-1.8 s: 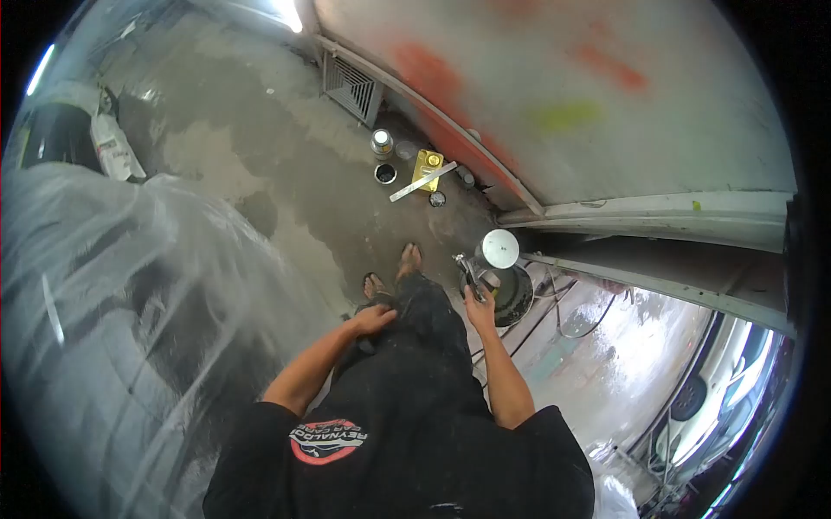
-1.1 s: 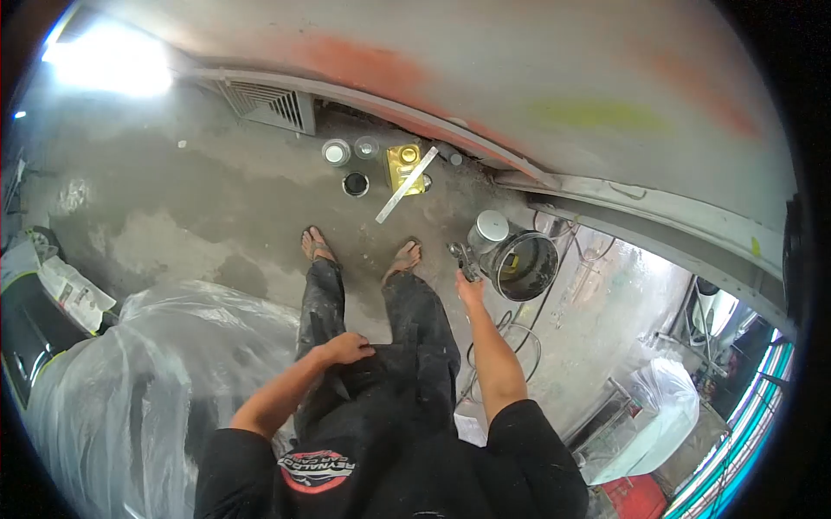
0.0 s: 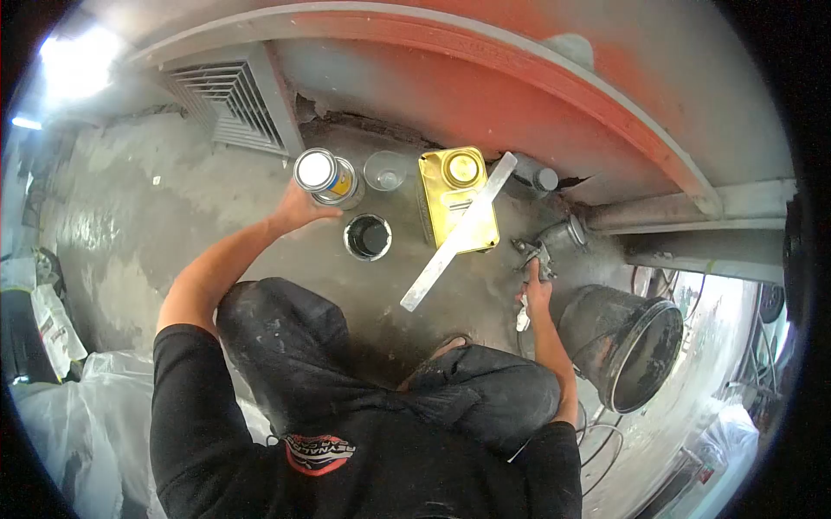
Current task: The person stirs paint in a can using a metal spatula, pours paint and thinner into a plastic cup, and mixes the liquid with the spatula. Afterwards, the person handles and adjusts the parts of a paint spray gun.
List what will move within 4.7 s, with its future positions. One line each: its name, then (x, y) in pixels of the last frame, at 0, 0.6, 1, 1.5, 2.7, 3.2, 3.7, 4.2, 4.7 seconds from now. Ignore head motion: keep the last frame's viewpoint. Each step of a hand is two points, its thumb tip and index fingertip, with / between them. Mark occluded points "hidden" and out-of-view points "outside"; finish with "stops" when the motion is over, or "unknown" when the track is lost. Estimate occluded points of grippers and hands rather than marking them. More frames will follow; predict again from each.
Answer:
metal paint spray gun: (551, 245) (531, 259) stops
stack of two blue and yellow labelled cans: (327, 178) (276, 183) (266, 176) stops
open can of black paint: (367, 237) (367, 237) (367, 237) (371, 233) (347, 173) (366, 179) (373, 183) (403, 231) (417, 234)
long flat metal spatula: (458, 232) (458, 232) (458, 232) (458, 232) (476, 218) (649, 208) (631, 162) (556, 349) (513, 283)
left hand: (338, 214)/(326, 165) (308, 200)/(290, 172) (292, 214)/(257, 197) (375, 261)/(357, 204) (354, 218)/(328, 123) (373, 226)/(350, 131) (377, 236)/(357, 135) (391, 273)/(407, 181) (397, 268)/(422, 186)
right hand: (532, 258)/(525, 271) (558, 268)/(567, 279) (524, 238)/(524, 234) outside (438, 259)/(436, 269) (565, 243)/(558, 230) (549, 239)/(546, 219) (535, 330)/(520, 301) (447, 267)/(463, 253)

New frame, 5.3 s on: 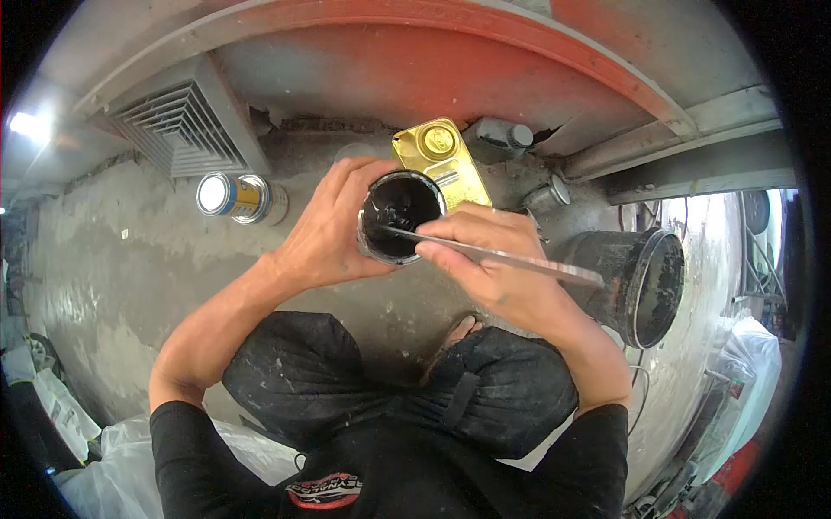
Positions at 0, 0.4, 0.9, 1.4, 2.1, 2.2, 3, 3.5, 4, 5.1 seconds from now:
open can of black paint: (401, 217) (399, 219) (397, 215) (371, 179) (367, 179) (367, 179) (390, 202) (388, 198) (386, 201) (382, 190)
long flat metal spatula: (496, 257) (460, 230) (498, 238) (567, 195) (590, 184) (590, 183) (490, 239) (480, 234) (466, 227) (494, 208)
left hand: (390, 258)/(394, 164) (388, 259)/(392, 168) (382, 254)/(389, 166) (382, 225)/(344, 134) (381, 229)/(343, 136) (382, 228)/(341, 136) (381, 241)/(375, 147) (383, 237)/(373, 144) (382, 240)/(373, 146) (380, 233)/(361, 140)
right hand: (433, 252)/(430, 238) (433, 245)/(435, 226) (450, 225)/(448, 211) (618, 215)/(585, 205) (664, 231)/(625, 205) (665, 234)/(625, 205) (434, 226)/(435, 207) (431, 225)/(432, 208) (428, 232)/(420, 206) (437, 223)/(432, 220)

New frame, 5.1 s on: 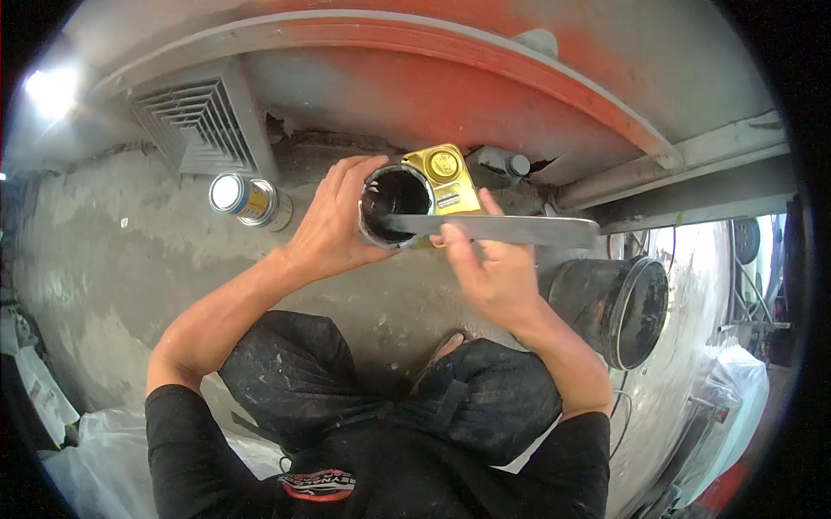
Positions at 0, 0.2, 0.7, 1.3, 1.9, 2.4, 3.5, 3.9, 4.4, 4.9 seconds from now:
open can of black paint: (396, 204) (377, 187) (378, 184) (379, 185) (395, 209) (396, 210) (396, 212) (382, 189) (379, 186) hidden
long flat metal spatula: (493, 228) (528, 224) (554, 204) (542, 195) (467, 235) (469, 248) (469, 243) (520, 232) (567, 215) (571, 205)
left hand: (390, 243)/(382, 156) (388, 231)/(357, 147) (388, 229)/(354, 146) (387, 229)/(359, 143) (387, 244)/(384, 161) (392, 247)/(387, 161) (388, 248)/(389, 165) (387, 231)/(364, 147) (385, 225)/(356, 146) unknown
right hand: (446, 236)/(442, 233) (522, 226)/(504, 221) (606, 234)/(575, 220) (571, 206)/(542, 203) (429, 243)/(426, 234) (425, 238)/(421, 230) (441, 234)/(440, 217) (484, 227)/(472, 214) (615, 257)/(581, 221) (635, 255)/(600, 229)

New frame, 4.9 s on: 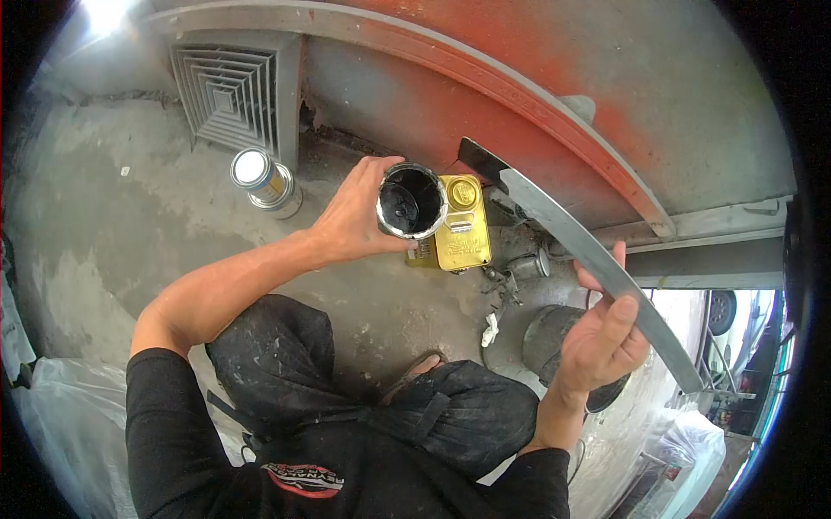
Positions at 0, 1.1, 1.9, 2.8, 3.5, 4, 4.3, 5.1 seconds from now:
open can of black paint: hidden (427, 226) (411, 197) (403, 198) (375, 196) (359, 182) (347, 166) (343, 171)
long flat metal spatula: (588, 252) (493, 274) (581, 255) (528, 251) (499, 233) (512, 213) (441, 200) (403, 207)
right hand: (632, 299)/(606, 275) (459, 264)/(459, 250) (622, 295)/(601, 263) (500, 246)/(488, 242) (468, 230)/(457, 232) (500, 212)/(480, 213) (421, 202)/(419, 213) (382, 206)/(386, 199)

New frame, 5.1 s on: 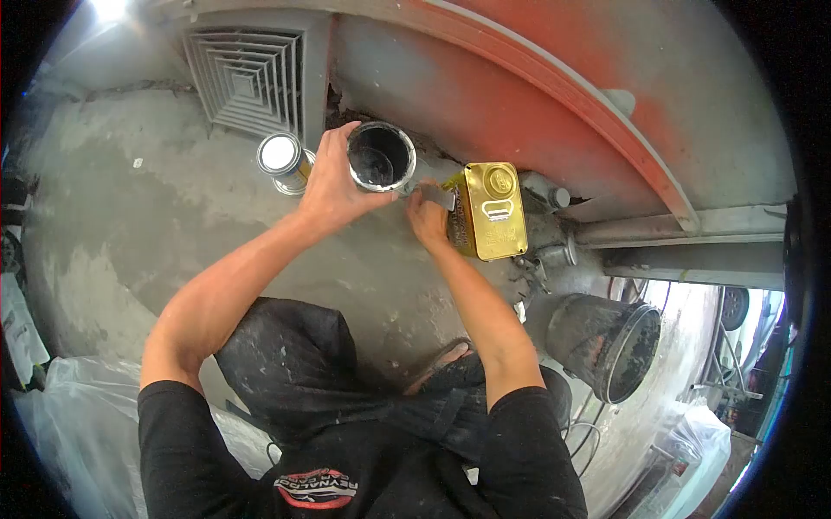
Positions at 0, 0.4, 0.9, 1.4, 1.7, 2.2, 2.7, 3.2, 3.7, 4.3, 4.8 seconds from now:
open can of black paint: (379, 157) (380, 166) (406, 189) (426, 195) (426, 190) (421, 194) (418, 189) (421, 189) (418, 188) (419, 186) (439, 178)
long flat metal spatula: (434, 193) (441, 202) (501, 238) (499, 239) (499, 239) (500, 241) (498, 241) (495, 237) (491, 236) (523, 238) (546, 250)
clear plastic mixing cup: (409, 191) (411, 206) (466, 245) stops
left hand: (389, 190)/(355, 120) (384, 203)/(367, 121) (394, 220)/(439, 155) (411, 230)/(483, 189) (421, 222)/(486, 205) (422, 227)/(482, 205) (415, 223)/(478, 202) (428, 223)/(480, 209) (430, 226)/(474, 209) (416, 224)/(438, 141) (437, 220)/(440, 121)
right hand: (412, 192)/(415, 185) (421, 200)/(420, 203) (466, 239)/(460, 231) (480, 238)/(476, 258) (476, 243)/(468, 229) (476, 245)/(468, 235) (475, 243)/(468, 230) (475, 243)/(473, 249) (471, 242)/(472, 250) (492, 239)/(485, 238) (506, 249)/(503, 251)

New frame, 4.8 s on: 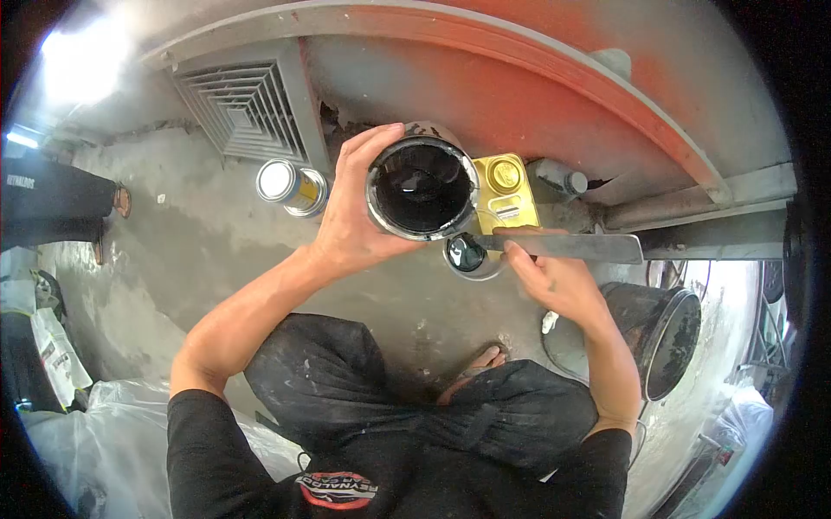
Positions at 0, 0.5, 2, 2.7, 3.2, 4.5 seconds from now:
open can of black paint: (422, 184) (426, 181) (383, 162) stops
long flat metal spatula: (556, 245) (546, 252) (462, 268) (460, 266) (451, 261) (437, 242)
clear plastic mixing cup: (470, 254) (470, 254) (470, 254) (465, 280) (468, 278) (460, 274)
left hand: (426, 228)/(399, 127) (432, 230)/(398, 122) (403, 266)/(404, 247) (407, 267)/(401, 261) stops
right hand: (509, 249)/(511, 251) (496, 249)/(492, 238) (447, 267)/(445, 262) (454, 271)/(462, 279) (458, 275)/(463, 276) (492, 275)/(499, 275)

